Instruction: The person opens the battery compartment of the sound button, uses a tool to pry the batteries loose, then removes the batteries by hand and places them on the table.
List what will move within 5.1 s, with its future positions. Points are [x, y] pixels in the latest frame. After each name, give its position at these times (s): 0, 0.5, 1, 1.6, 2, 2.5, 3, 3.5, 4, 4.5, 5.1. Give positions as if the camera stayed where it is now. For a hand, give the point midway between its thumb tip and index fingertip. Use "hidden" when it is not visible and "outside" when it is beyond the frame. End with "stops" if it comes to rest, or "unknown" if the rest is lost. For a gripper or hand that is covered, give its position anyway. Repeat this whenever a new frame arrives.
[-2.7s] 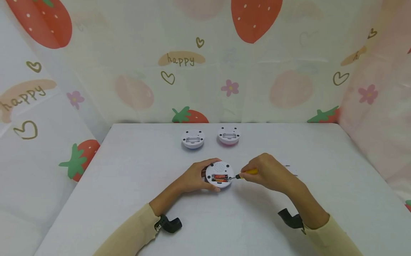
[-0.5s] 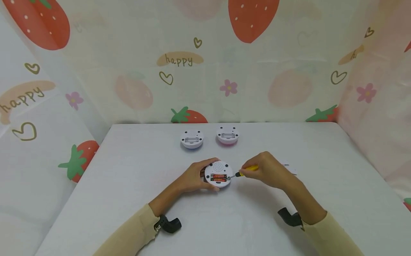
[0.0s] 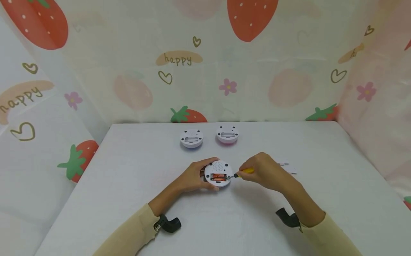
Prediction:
yellow-handled screwdriver: [241, 174] [241, 173] [243, 171] [245, 171] [245, 170] [247, 170] [245, 176] [232, 194] [227, 205] [226, 210] [226, 210]
right hand: [234, 172] [235, 171] [237, 168] [239, 167] [241, 167] [242, 166] [238, 173] [227, 188] [226, 202] [225, 206] [224, 207]

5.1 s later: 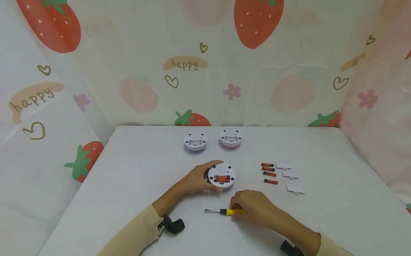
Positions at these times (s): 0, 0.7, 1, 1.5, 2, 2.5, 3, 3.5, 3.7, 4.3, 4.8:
red and black battery: [222, 177] [222, 177] [222, 177] [222, 177] [223, 177] [225, 177] [237, 169] [259, 158] [262, 158] [264, 159] [265, 160]
right hand: [228, 209] [231, 177] [229, 171] [226, 173] [225, 176] [226, 175] [238, 168] [258, 158] [262, 157] stops

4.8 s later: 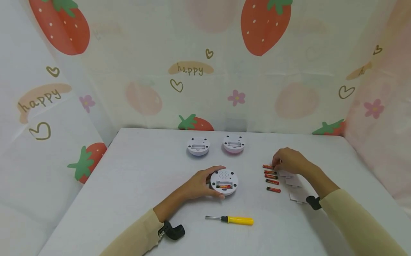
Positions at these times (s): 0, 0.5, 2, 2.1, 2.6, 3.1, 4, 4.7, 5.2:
red and black battery: [224, 186] [224, 186] [224, 186] [224, 186] [224, 187] [224, 187] [223, 187] [227, 183] [244, 183]
right hand: [266, 166] [264, 163] [228, 182] [227, 183] [224, 185] [224, 185] [225, 184] [230, 181] [245, 183]

